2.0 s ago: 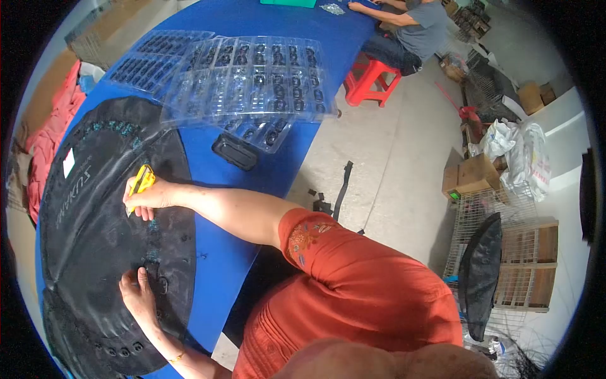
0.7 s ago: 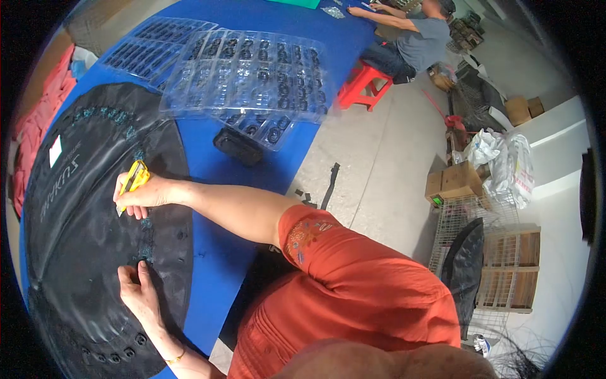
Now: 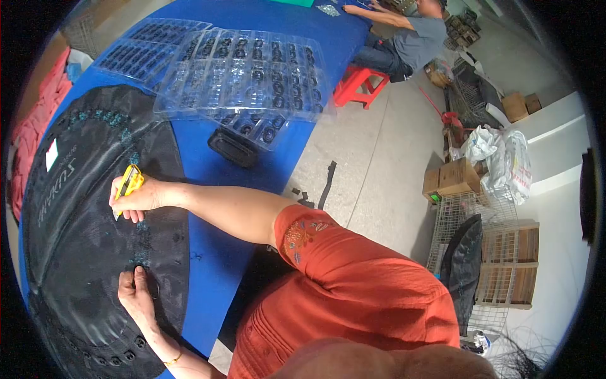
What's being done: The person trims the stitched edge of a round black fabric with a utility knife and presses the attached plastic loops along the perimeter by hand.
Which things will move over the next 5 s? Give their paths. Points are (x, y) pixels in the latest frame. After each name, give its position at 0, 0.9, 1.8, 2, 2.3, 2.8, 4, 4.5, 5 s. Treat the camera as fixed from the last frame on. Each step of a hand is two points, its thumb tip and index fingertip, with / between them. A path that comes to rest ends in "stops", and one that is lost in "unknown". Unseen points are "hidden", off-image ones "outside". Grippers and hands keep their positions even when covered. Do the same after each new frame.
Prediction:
yellow utility knife: (127, 186) (131, 173) (132, 226) (135, 234) (137, 238) (139, 240) (139, 230) (139, 228) (138, 236)
right hand: (113, 206)/(115, 205) (113, 192)/(114, 189) (126, 253)/(126, 255) (128, 258)/(126, 258) (133, 263)/(131, 261) (133, 264)/(131, 261) (144, 260)/(142, 261) (145, 259)/(145, 260) (133, 261)/(130, 259)

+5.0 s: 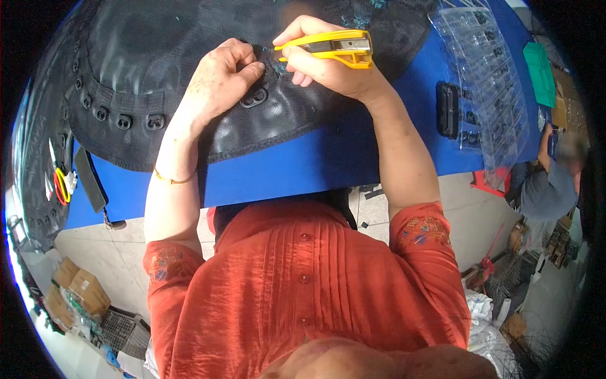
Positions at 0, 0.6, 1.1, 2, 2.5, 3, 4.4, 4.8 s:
yellow utility knife: (329, 47) (326, 48) (329, 48) (338, 39) (323, 44) (322, 48) (335, 26) (372, 21)
left hand: (259, 66)/(245, 68) (261, 65)/(245, 68) (258, 65)/(245, 70) (256, 65)/(242, 66) (259, 64)/(242, 68) (258, 64)/(241, 68) (252, 62)/(242, 68) (249, 39)/(236, 41)
right hand: (286, 53)/(280, 47) (286, 56)/(281, 49) (288, 62)/(284, 56) (295, 50)/(283, 47) (282, 48)/(278, 42) (281, 56)/(277, 50) (302, 44)/(301, 52) (343, 4)/(353, 4)

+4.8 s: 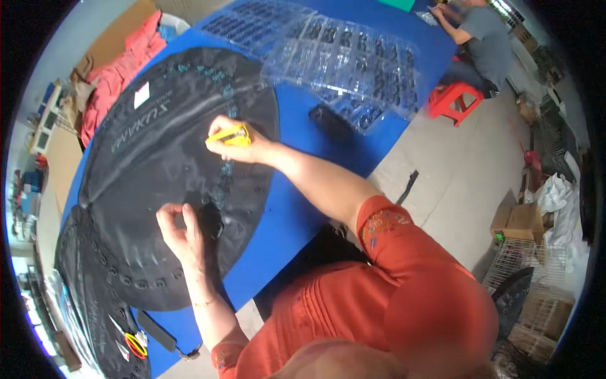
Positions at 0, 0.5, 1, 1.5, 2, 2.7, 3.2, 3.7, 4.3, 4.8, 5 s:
left hand: (185, 205)/(181, 210) outside outside outside outside outside outside outside outside outside outside

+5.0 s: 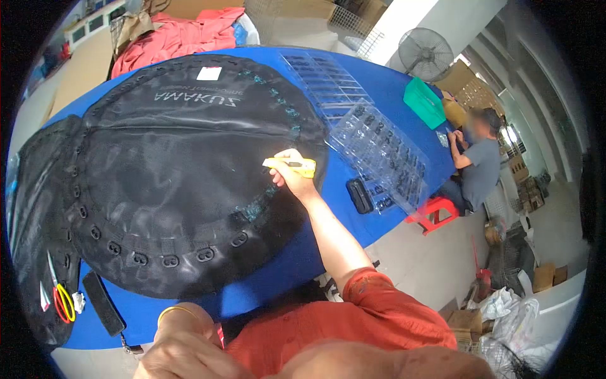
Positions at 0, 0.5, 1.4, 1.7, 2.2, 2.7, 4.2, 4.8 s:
yellow utility knife: (292, 166) (291, 167) (290, 166) (291, 167) (292, 165) (294, 164) (274, 186) (275, 188)
left hand: outside outside (308, 294)/(322, 271) (262, 198)/(253, 190) (250, 211)/(233, 215) (243, 214)/(230, 217) stops
right hand: (275, 161)/(278, 157) (271, 161)/(276, 159) (272, 161)/(275, 153) (273, 161)/(272, 158) (274, 161)/(276, 157) (277, 158)/(278, 156) (254, 197)/(249, 192) (258, 199)/(255, 196)

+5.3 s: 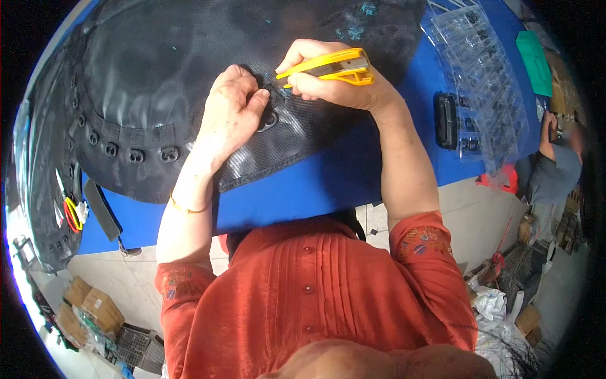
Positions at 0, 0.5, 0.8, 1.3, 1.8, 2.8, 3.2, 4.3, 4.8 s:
yellow utility knife: (328, 67) (332, 68) (334, 66) (340, 60) (324, 61) (329, 65) (331, 67) (319, 66) (325, 66)
right hand: (295, 79)/(285, 74) (298, 86)/(293, 81) (298, 85)/(294, 81) (306, 84)/(301, 84) (283, 73)/(283, 70) (295, 86)/(288, 82) (302, 92)/(297, 91) (283, 80)/(276, 72) (289, 83)/(285, 80)

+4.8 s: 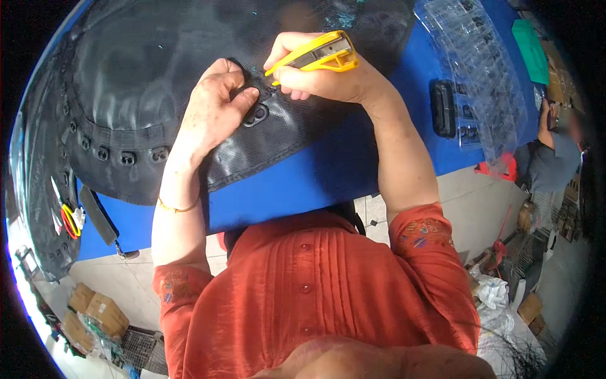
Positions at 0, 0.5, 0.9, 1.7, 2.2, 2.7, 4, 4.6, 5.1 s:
yellow utility knife: (313, 55) (324, 50) (332, 25) (329, 21) (330, 20) (329, 20) (324, 20) (333, 13) (334, 16)
left hand: (252, 92)/(237, 94) (252, 94)/(236, 95) (252, 96)/(241, 96) (256, 77)/(240, 65) unknown
right hand: (277, 74)/(273, 71) (291, 76)/(291, 77) (298, 25)/(296, 12) (297, 19)/(296, 9) (296, 17)/(296, 9) (296, 17)/(296, 10) (291, 21)/(295, 13) (300, 10)/(304, 4) (298, 14)/(301, 7)

